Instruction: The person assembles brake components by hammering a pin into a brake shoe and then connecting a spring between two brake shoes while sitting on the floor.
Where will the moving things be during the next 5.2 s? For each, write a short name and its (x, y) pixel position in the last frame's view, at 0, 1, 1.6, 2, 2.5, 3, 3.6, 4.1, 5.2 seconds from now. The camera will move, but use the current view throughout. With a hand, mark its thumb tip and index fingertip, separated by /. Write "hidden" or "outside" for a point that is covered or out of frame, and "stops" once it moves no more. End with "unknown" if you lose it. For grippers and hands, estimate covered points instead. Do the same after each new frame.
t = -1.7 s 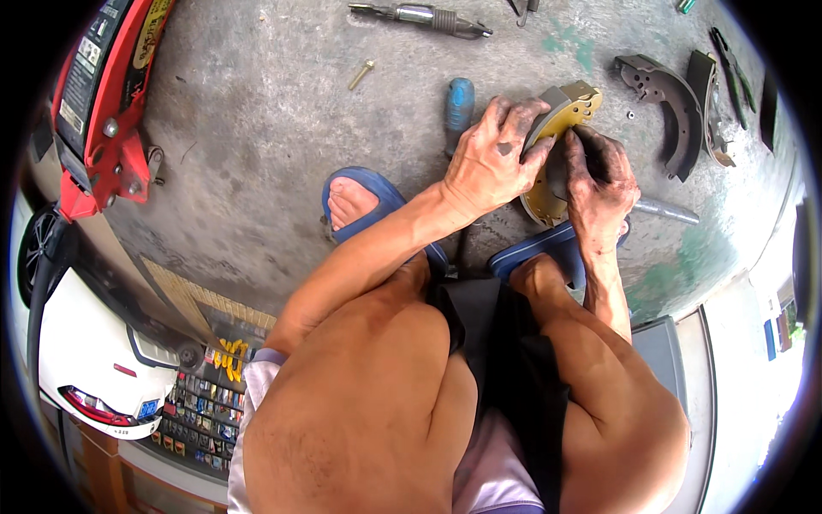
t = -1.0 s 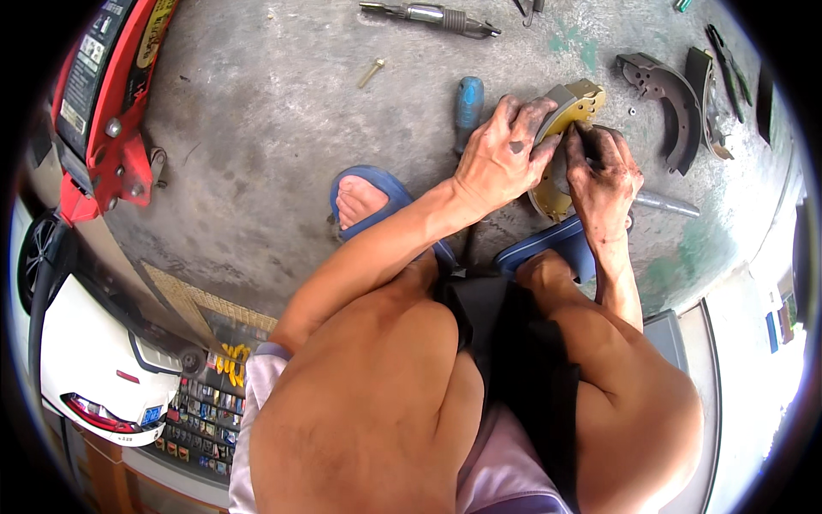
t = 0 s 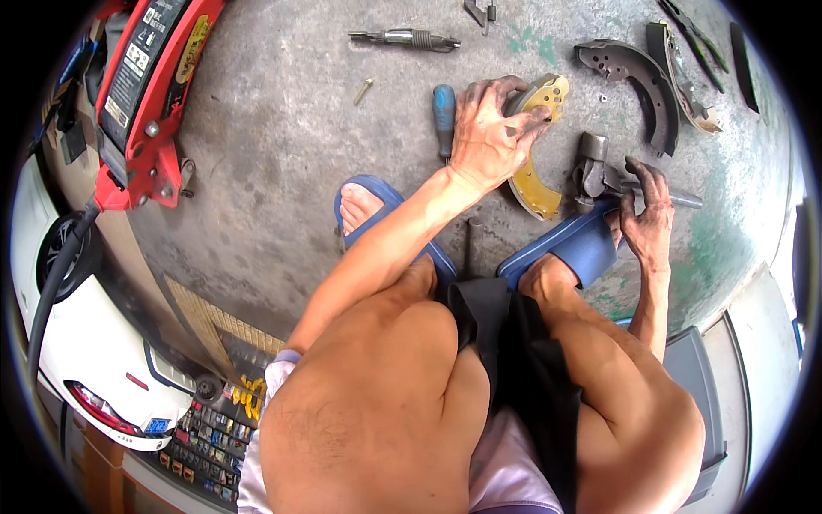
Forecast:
ball-peen hammer with metal handle: (614, 180) (596, 171) (581, 171) (577, 165) (589, 150) (590, 199) (570, 185) (571, 183) (606, 170)
right hand: (624, 188)/(627, 155) (589, 191)/(616, 152) (575, 188)/(604, 149) (578, 184)/(606, 146) (587, 172)/(615, 136) (597, 212)/(604, 171) (581, 198)/(575, 166) (575, 211)/(571, 175) (603, 190)/(617, 158)

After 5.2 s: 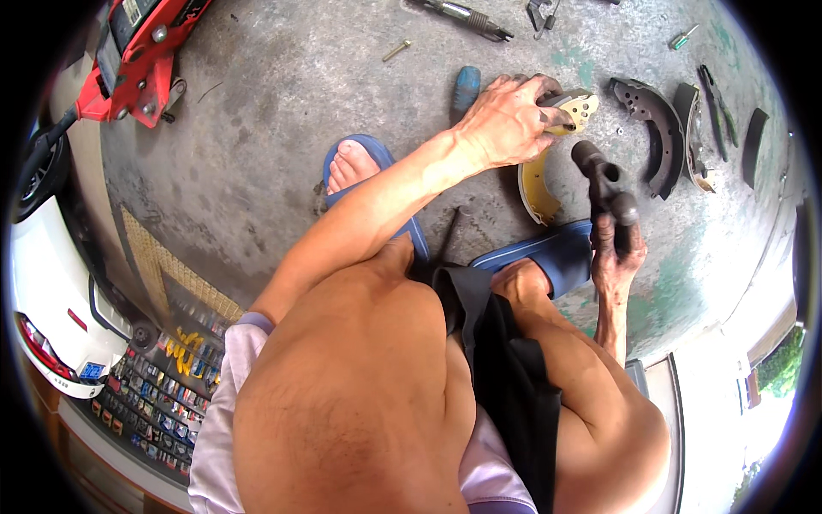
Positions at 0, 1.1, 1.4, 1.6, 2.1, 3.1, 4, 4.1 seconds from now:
ball-peen hammer with metal handle: (608, 197) (612, 182) (607, 181) (611, 183) (612, 186) (612, 183) (603, 172) (602, 172)
right hand: (600, 214)/(619, 189) (607, 194)/(614, 178) (601, 193)/(611, 176) (603, 194)/(612, 179) (604, 196)/(613, 179) (605, 194)/(615, 177) (596, 189)/(610, 171) (596, 188)/(609, 171)

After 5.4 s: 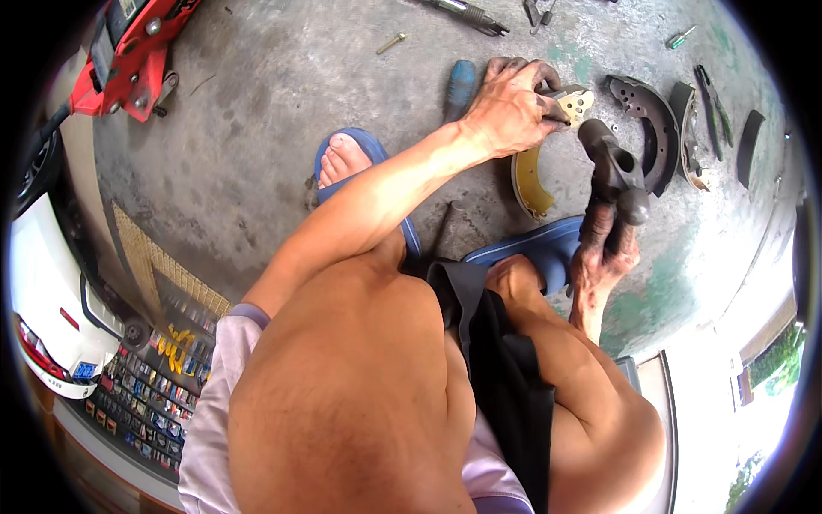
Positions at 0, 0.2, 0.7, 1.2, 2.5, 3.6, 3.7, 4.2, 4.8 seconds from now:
yellow new brake shoe: (524, 155) (526, 157) (526, 155) (527, 156) (533, 127) stops
ball-peen hammer with metal handle: (613, 184) (601, 173) (596, 167) (604, 167) (628, 239) (635, 250) (632, 250) (644, 252) (655, 293)
dark metal punch rod: (448, 230) (448, 230) (448, 230) (448, 230) (448, 234) (608, 196) (612, 179) (587, 144) (589, 143)
left hand: (558, 129)/(563, 118) (557, 128)/(563, 117) (556, 129)/(576, 110) (560, 128)/(582, 103) (462, 229)/(437, 214) (634, 262)/(641, 231) (640, 251)/(642, 227) (645, 207)/(635, 191) (639, 199)/(638, 179)
right hand: (593, 200)/(608, 183) (597, 191)/(607, 174) (595, 187)/(609, 170) (598, 183)/(614, 166) (614, 230)/(640, 237) (613, 231)/(636, 234) (614, 233)/(638, 233) (641, 242)/(640, 243) (667, 268)/(655, 273)

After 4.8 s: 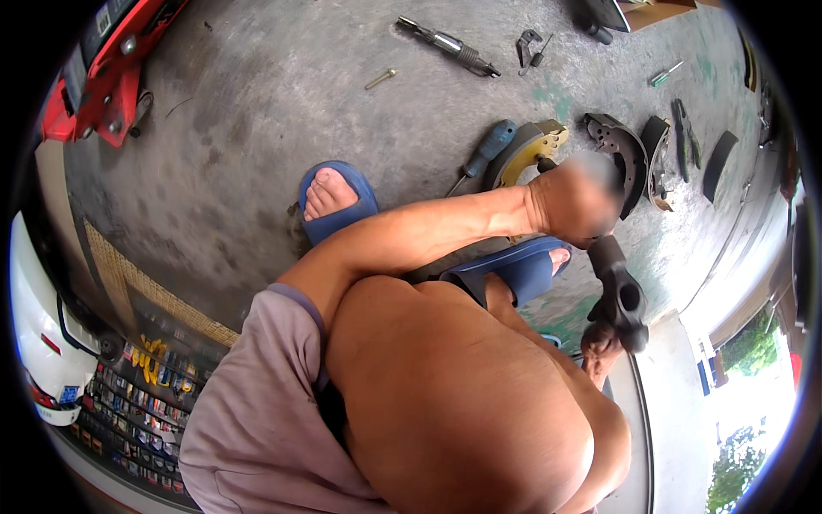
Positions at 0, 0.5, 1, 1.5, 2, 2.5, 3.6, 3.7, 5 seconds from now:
ball-peen hammer with metal handle: (615, 306) (623, 294) (627, 316) (625, 308) (635, 330) (621, 292) (624, 292) (622, 281) (610, 248)
dark metal punch rod: (563, 184) (558, 182) (560, 182) (558, 179) (558, 179) (563, 189) (566, 189) (562, 183) (342, 57)
left hand: (604, 230)/(604, 214) (599, 226)/(599, 213) (599, 229)/(593, 219) (592, 232)/(589, 217) (601, 229)/(593, 215) (593, 224)/(592, 211) (599, 218)/(592, 204) (600, 218)/(592, 203) (357, 67)/(346, 40)
right hand: (627, 285)/(616, 288) (625, 291)/(618, 295) (619, 300)/(614, 304) (630, 309)/(626, 311) (613, 306)/(611, 307) (626, 313)/(625, 311) (615, 321)/(617, 317) (615, 320)/(613, 317) (496, 188)/(532, 172)

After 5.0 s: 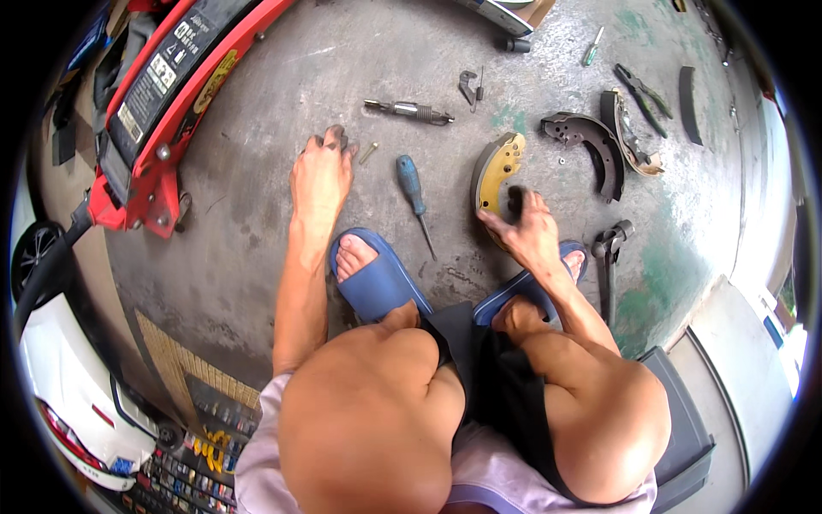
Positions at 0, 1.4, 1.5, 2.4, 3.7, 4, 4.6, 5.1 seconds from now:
yellow new brake shoe: (489, 180) (377, 174) (376, 176) (473, 208) (582, 146) (542, 160) (560, 204) (533, 182)
dark metal punch rod: (334, 144) (347, 168) stops
dark worn brake shoe: (598, 141) (605, 142) (608, 143) (581, 142) (599, 119) (581, 123) (574, 131) (580, 108)
worn brass-colored brake shoe with lever: (625, 135) (625, 135) (625, 135) (615, 118) (639, 108) stops
left hand: (349, 149)/(335, 129) (423, 142)/(423, 131) (411, 138)/(413, 133) (460, 160)/(427, 160) (614, 148)/(575, 122) (561, 131)/(541, 120) (523, 149)/(512, 157) (497, 136)/(489, 150)
right hand: (494, 216)/(522, 191) (593, 189)/(604, 181) (609, 182)/(620, 175) (617, 143)/(624, 135) (585, 125)/(580, 94) (574, 147)/(568, 108) (601, 139)/(577, 113) (595, 112)/(591, 96)

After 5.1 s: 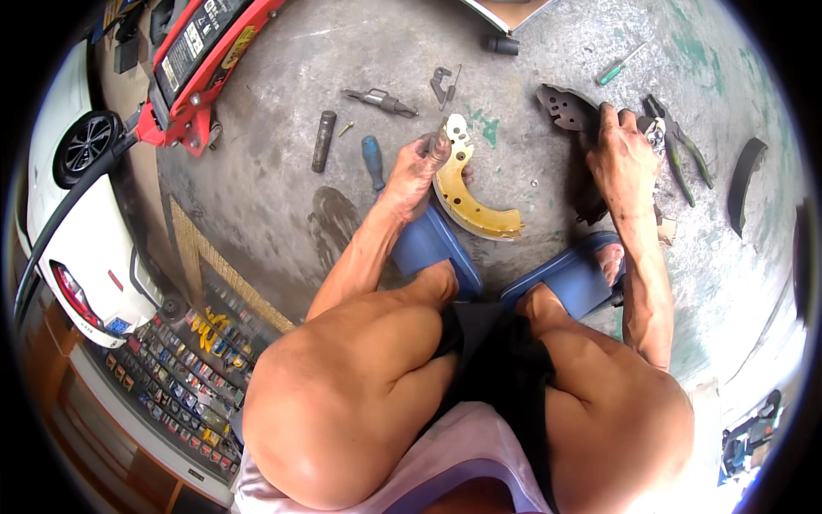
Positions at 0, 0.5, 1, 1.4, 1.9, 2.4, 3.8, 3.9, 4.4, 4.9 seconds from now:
dark worn brake shoe: (590, 131) (600, 130) (590, 157) (583, 160) (583, 160) (575, 152) (322, 57) (313, 56) (305, 62) (293, 71)
worn brass-colored brake shoe with lever: (656, 167) (656, 167) (656, 167) (643, 169) (643, 161) (656, 181) (598, 162) (601, 162) (596, 157) (574, 155)
left hand: (447, 140)/(461, 148) (468, 149)/(447, 153) (470, 168)/(426, 173) (463, 165)/(416, 166) (468, 154)/(438, 147) (590, 172)/(554, 168) (315, 48)/(303, 55) (308, 45)/(297, 52) (298, 51)/(290, 59) (386, 113)/(389, 80)
right hand: (606, 142)/(608, 122) (594, 138)/(619, 116) (576, 156)/(603, 146) (644, 194)/(668, 185) (629, 179)/(657, 169) (645, 202)/(647, 167) (595, 143)/(618, 137) (595, 143)/(623, 138) (594, 162)/(631, 141) (571, 150)/(584, 127)

